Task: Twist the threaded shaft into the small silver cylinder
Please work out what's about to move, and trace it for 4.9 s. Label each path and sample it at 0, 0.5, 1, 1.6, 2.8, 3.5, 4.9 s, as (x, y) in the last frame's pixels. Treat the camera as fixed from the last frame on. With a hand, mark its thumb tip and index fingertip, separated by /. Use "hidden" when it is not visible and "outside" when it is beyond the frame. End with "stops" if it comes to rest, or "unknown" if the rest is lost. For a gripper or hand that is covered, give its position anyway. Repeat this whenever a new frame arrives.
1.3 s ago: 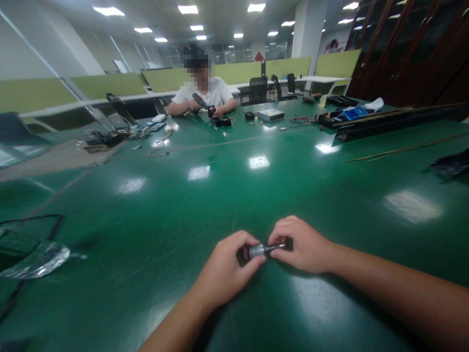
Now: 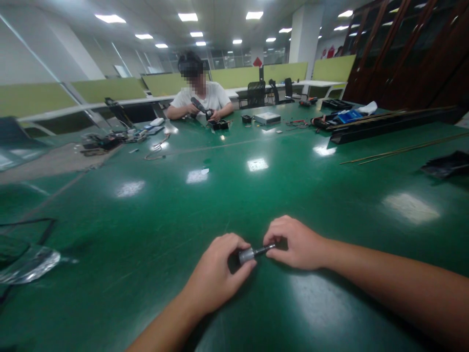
right hand: (269, 254)/(267, 251) (267, 249)/(266, 247) (274, 243)/(272, 241) (258, 257)/(256, 252) (261, 258)/(258, 255) (264, 258)/(260, 254) (268, 249)/(267, 245)

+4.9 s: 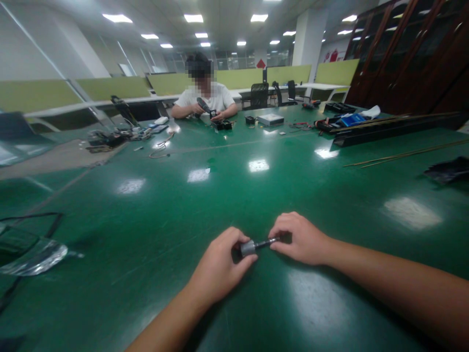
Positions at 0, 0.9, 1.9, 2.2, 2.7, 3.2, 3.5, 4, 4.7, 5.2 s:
right hand: (272, 247)/(272, 243) (277, 244)/(275, 242) (266, 256)/(261, 251) (268, 254)/(263, 250) (270, 254)/(265, 250) (272, 253)/(267, 249) (273, 253)/(270, 249) (278, 250)/(274, 248) (282, 249)/(280, 245) (276, 250)/(273, 246)

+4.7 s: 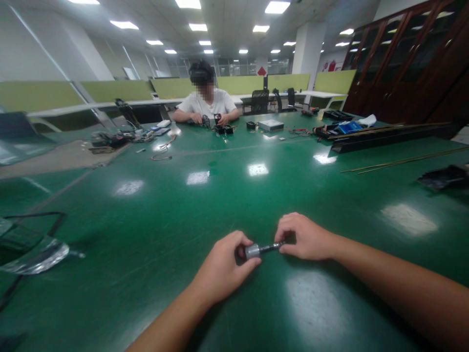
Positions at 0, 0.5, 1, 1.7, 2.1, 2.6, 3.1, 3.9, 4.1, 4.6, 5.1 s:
right hand: (282, 250)/(280, 247) (276, 251)/(273, 248) (267, 255)/(263, 251) (268, 256)/(265, 252) (270, 255)/(266, 253) (272, 254)/(268, 251) (274, 251)/(270, 248) (276, 247)/(273, 245) (277, 246)/(274, 244) (281, 243)/(277, 242) (264, 258)/(261, 253)

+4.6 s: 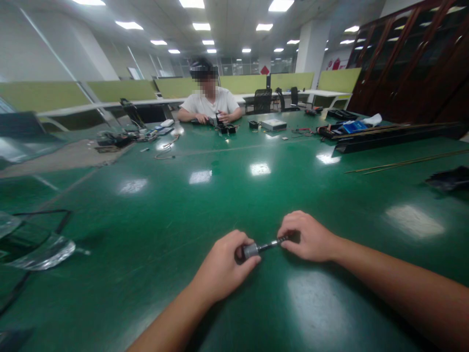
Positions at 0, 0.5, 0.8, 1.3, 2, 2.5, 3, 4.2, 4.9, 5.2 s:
right hand: (284, 244)/(281, 243) (267, 259)/(264, 253) (269, 256)/(266, 251) (272, 256)/(267, 253) (274, 257)/(269, 253) (274, 258)/(271, 254) (276, 257)/(273, 253) (280, 249)/(279, 245) (284, 243)/(283, 241) (276, 249)/(275, 245)

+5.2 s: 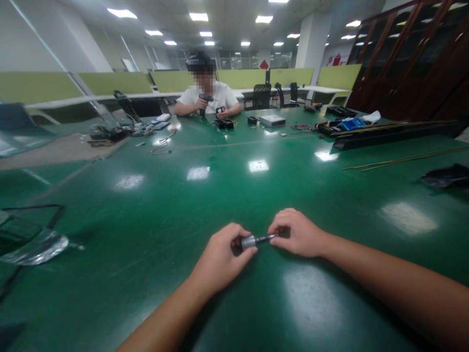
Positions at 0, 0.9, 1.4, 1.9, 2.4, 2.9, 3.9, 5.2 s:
right hand: (272, 244)/(271, 240) (267, 252)/(263, 248) (269, 251)/(265, 248) (272, 251)/(268, 247) (274, 247)/(272, 244) (276, 242)/(274, 241) (281, 236)/(279, 236) (268, 250)/(265, 246)

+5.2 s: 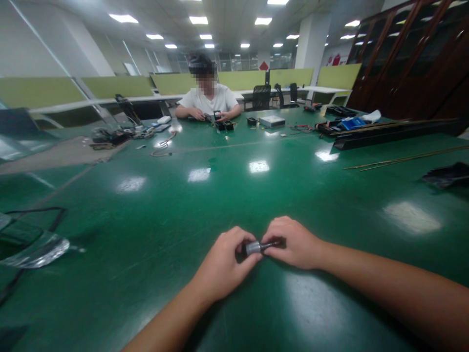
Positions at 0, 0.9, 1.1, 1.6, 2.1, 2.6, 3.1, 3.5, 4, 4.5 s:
right hand: (267, 252)/(264, 248) (270, 251)/(267, 248) (271, 250)/(269, 247) (273, 246)/(271, 243) (276, 244)/(274, 241) (283, 239)/(282, 238) (262, 253)/(260, 249) (265, 253)/(261, 249) (266, 252)/(262, 249) (268, 251)/(264, 249)

